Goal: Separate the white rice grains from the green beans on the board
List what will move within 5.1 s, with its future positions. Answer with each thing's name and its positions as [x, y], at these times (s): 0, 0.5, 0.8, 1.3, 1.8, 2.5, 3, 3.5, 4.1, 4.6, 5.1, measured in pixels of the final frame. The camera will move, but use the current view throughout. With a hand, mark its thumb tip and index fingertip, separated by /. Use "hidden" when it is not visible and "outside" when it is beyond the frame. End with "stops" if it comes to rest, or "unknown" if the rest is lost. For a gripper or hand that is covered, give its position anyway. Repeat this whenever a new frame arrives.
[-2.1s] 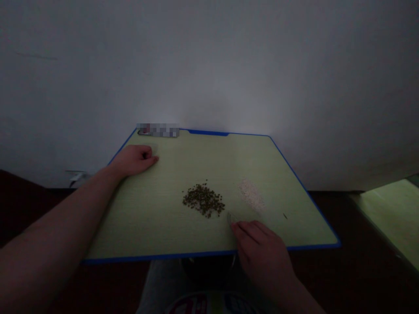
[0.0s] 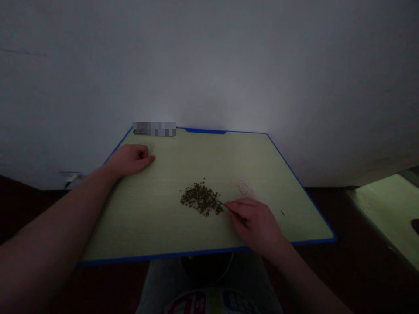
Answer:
clear plastic protractor: [232, 210] [238, 214] [228, 222] [234, 228] [231, 229] [231, 225] [232, 226] [230, 226] [233, 222] [229, 221] [228, 224]
small cluster of green beans: [217, 208] [217, 220] [215, 222] [215, 226] stops
right hand: [232, 209]/[219, 208] [244, 217]/[234, 214] [234, 223]/[223, 219] [243, 227]/[233, 227] [240, 229]/[231, 230] [240, 226]/[230, 224] [240, 225]/[231, 225] [239, 225]/[229, 226] [240, 222]/[232, 222] [235, 219]/[227, 220] [234, 223]/[225, 223]

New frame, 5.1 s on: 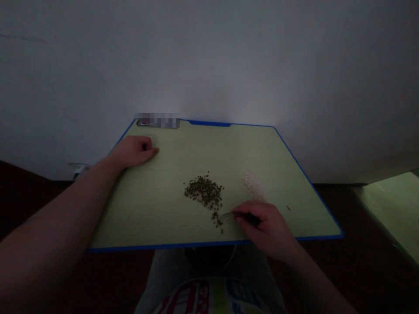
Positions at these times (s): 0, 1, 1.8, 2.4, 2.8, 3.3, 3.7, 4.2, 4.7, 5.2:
clear plastic protractor: [232, 217] [236, 217] [233, 222] [231, 221] [240, 215] [235, 215] [230, 220] [244, 215] [244, 206] [270, 189]
right hand: [239, 216]/[230, 216] [243, 217]/[235, 217] [238, 222]/[228, 223] [238, 223]/[229, 222] [245, 218]/[237, 218] [242, 219]/[233, 218] [235, 222]/[225, 222] [248, 218]/[240, 216] [249, 208]/[242, 205] [270, 192]/[267, 189]

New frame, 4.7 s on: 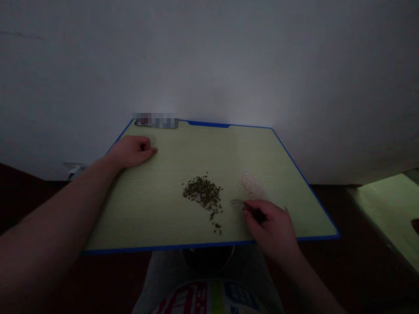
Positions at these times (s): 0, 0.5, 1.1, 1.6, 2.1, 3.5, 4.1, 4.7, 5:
clear plastic protractor: [243, 207] [268, 191] [234, 207] [235, 219] [235, 218] [240, 211] [227, 215] [225, 219] [227, 214]
right hand: [247, 209]/[241, 206] [269, 193]/[265, 190] [239, 208]/[228, 208] [242, 219]/[232, 220] [242, 219]/[232, 221] [245, 215]/[235, 212] [235, 220]/[223, 216] [232, 222]/[223, 220] [234, 216]/[225, 213]

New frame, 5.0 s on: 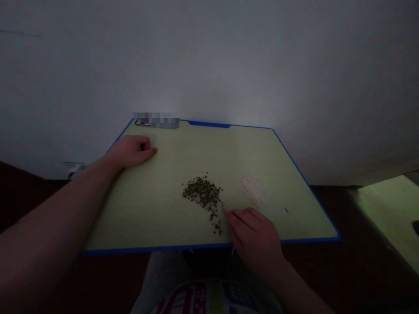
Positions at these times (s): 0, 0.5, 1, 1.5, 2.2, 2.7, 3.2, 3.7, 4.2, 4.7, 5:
clear plastic protractor: [227, 215] [228, 215] [232, 201] [224, 214] [225, 207] [243, 189] [256, 193] [234, 192] [235, 196] [229, 194] [228, 197]
right hand: [234, 217]/[225, 214] [235, 219]/[226, 215] [238, 204]/[229, 200] [228, 213]/[220, 209] [231, 209]/[223, 205] [246, 192]/[238, 186] [260, 197]/[255, 192] [239, 194]/[230, 191] [238, 198]/[230, 194] [232, 196]/[223, 193] [233, 200]/[223, 196]

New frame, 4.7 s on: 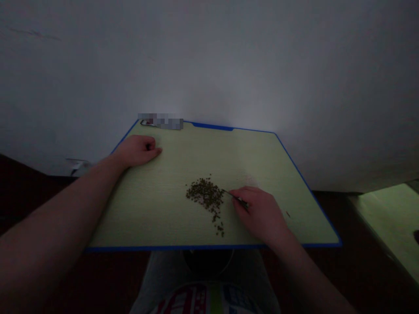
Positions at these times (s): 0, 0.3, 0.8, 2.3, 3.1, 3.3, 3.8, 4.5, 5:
clear plastic protractor: [232, 196] [232, 199] [232, 200] [231, 221] [236, 218] [237, 217] [233, 216] [229, 220] [228, 222]
right hand: [236, 198]/[227, 195] [237, 202]/[227, 198] [235, 200]/[224, 198] [237, 221]/[226, 224] [242, 220]/[231, 222] [243, 219]/[234, 221] [236, 218]/[226, 219] [234, 221]/[225, 225] [234, 221]/[224, 224]

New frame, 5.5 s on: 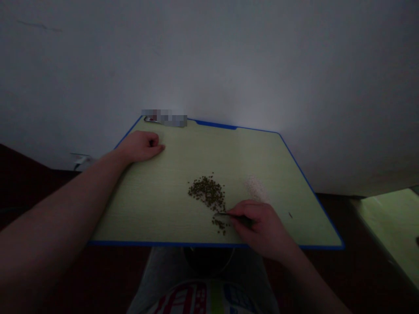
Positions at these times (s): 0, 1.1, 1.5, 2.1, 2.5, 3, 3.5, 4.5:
clear plastic protractor: [228, 218] [223, 225] [225, 229] [227, 234] [230, 237] [220, 231] [225, 229] [241, 230]
small cluster of green beans: [220, 225] [222, 235] [223, 240] [219, 243] [215, 242] [214, 243] [210, 242] hidden
right hand: [233, 218]/[224, 220] [232, 222]/[217, 215] [232, 227]/[219, 217] [237, 231]/[222, 221] [240, 236]/[227, 225] [228, 231]/[215, 221] [234, 228]/[220, 217] [245, 236]/[231, 228]

